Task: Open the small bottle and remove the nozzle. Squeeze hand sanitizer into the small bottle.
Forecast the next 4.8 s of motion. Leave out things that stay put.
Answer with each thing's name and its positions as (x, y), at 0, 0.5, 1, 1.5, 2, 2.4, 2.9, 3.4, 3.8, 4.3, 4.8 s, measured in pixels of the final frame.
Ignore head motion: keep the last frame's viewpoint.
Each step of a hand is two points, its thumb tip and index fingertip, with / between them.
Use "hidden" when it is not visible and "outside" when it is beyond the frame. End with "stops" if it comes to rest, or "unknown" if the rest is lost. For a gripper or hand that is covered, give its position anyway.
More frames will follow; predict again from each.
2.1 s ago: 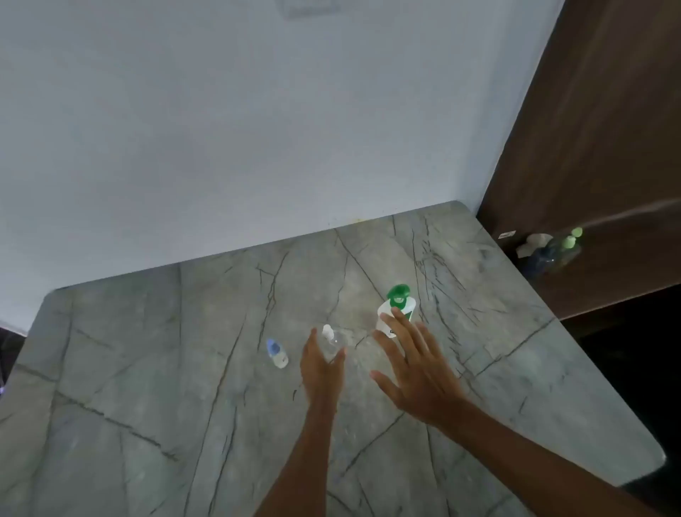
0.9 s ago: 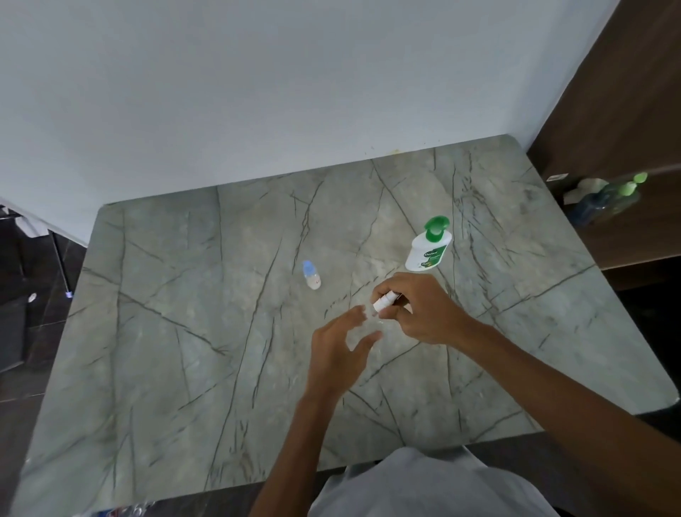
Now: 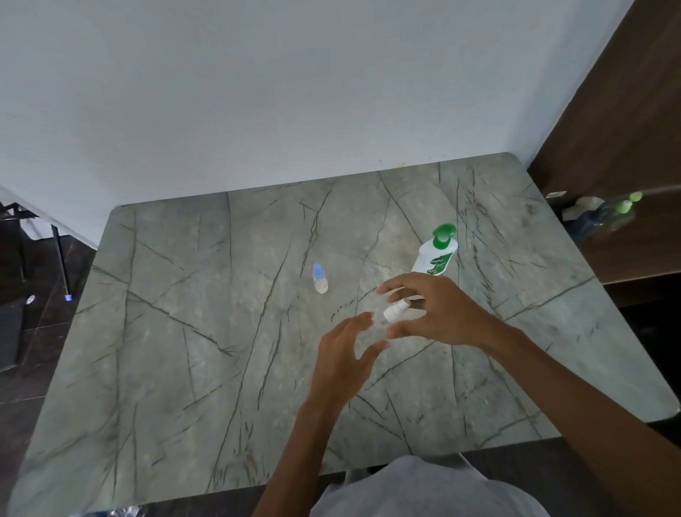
small clear plastic bottle: (371, 335) (368, 337) (371, 340) (374, 345) (369, 343) (364, 339) (361, 338) (366, 342) (369, 348) (379, 358) (375, 361)
white spray nozzle with tube: (395, 311) (394, 310) (391, 313) (398, 319) (428, 292) (441, 302) (414, 314) (414, 319) (409, 329) stops
left hand: (388, 342)/(373, 313) (388, 344)/(372, 317) (390, 347)/(373, 324) (396, 351)/(379, 326) (392, 348)/(375, 326) (387, 343)/(368, 324) (382, 342)/(362, 324) (387, 347)/(368, 331) (390, 353)/(374, 335) (401, 360)/(380, 346) (397, 365)/(377, 351)
right hand: (385, 329)/(380, 296) (381, 319)/(386, 307) (383, 333)/(378, 303) (387, 334)/(385, 318) (421, 304)/(418, 294) (433, 304)/(438, 302) (410, 318)/(411, 316) (410, 323)/(409, 319) (438, 294)/(444, 286) (434, 319)/(436, 302) (440, 304)/(448, 285)

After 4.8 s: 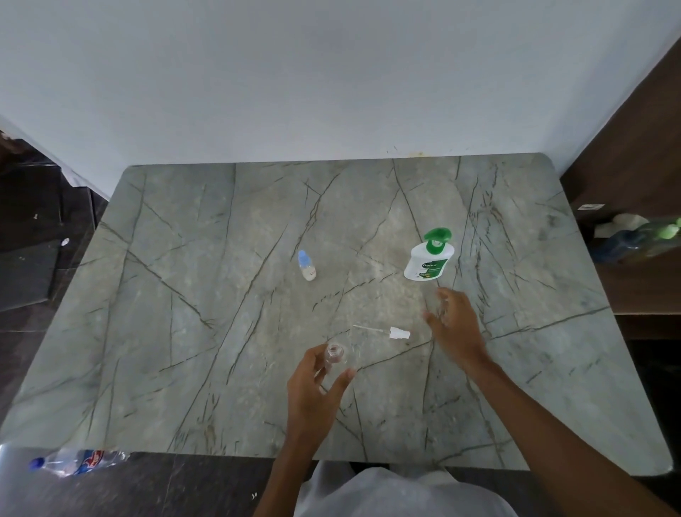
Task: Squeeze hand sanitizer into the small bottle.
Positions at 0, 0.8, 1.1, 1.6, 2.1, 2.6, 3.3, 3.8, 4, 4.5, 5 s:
small clear plastic bottle: (333, 362) (328, 394) (313, 409) (312, 392) (330, 381) (321, 379) (327, 382) (321, 386) (320, 384) (320, 381) (321, 377)
white and green sanitizer pump bottle: (430, 258) (429, 259) (439, 288) (416, 377) (403, 382) (394, 397) (396, 401) (391, 401) (390, 400) (387, 407) (386, 407)
left hand: (354, 371)/(339, 352) (349, 399)/(333, 380) (333, 414)/(317, 392) (329, 402)/(318, 374) (346, 389)/(333, 361) (333, 383)/(327, 366) (341, 390)/(333, 364) (331, 397)/(326, 364) (331, 393)/(324, 365) (334, 383)/(324, 371) (335, 384)/(327, 360)
right hand: (423, 311)/(436, 292) (429, 269)/(438, 227) (433, 294)/(452, 251) (407, 389)/(422, 345) (386, 392)/(415, 363) (366, 402)/(382, 385) (355, 402)/(348, 385) (344, 403)/(340, 388) (343, 400)/(338, 386) (340, 418)/(335, 387) (342, 420)/(338, 389)

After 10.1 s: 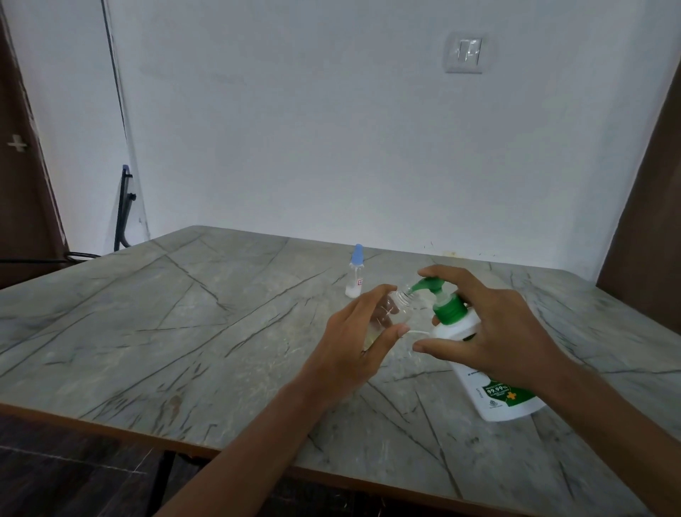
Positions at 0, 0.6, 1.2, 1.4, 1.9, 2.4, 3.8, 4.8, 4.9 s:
right hand: (416, 352)/(421, 270) (420, 353)/(426, 287) (415, 350)/(420, 277) (418, 351)/(424, 283) (417, 352)/(420, 269) (422, 350)/(427, 287) (419, 350)/(423, 277) stops

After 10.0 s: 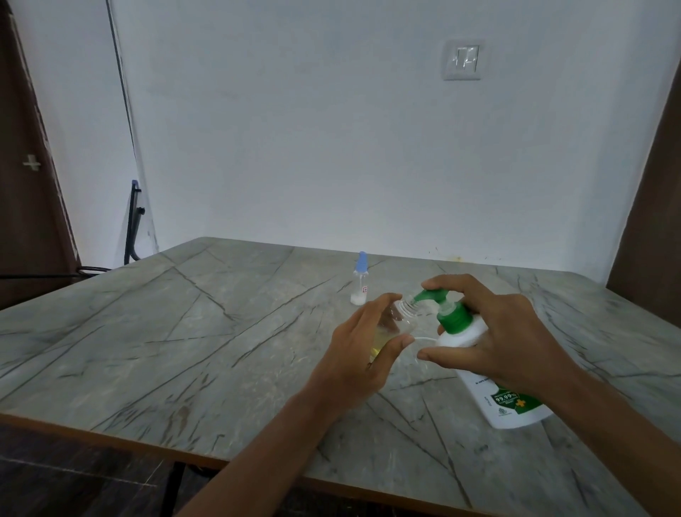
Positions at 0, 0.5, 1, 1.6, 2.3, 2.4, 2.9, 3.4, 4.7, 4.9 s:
right hand: (421, 362)/(423, 286) (422, 362)/(424, 287) (420, 363)/(421, 287) (421, 353)/(425, 286) (418, 352)/(423, 284) (419, 352)/(422, 282) (420, 351)/(425, 286) (423, 353)/(424, 280) (422, 353)/(429, 299) (421, 355)/(425, 287)

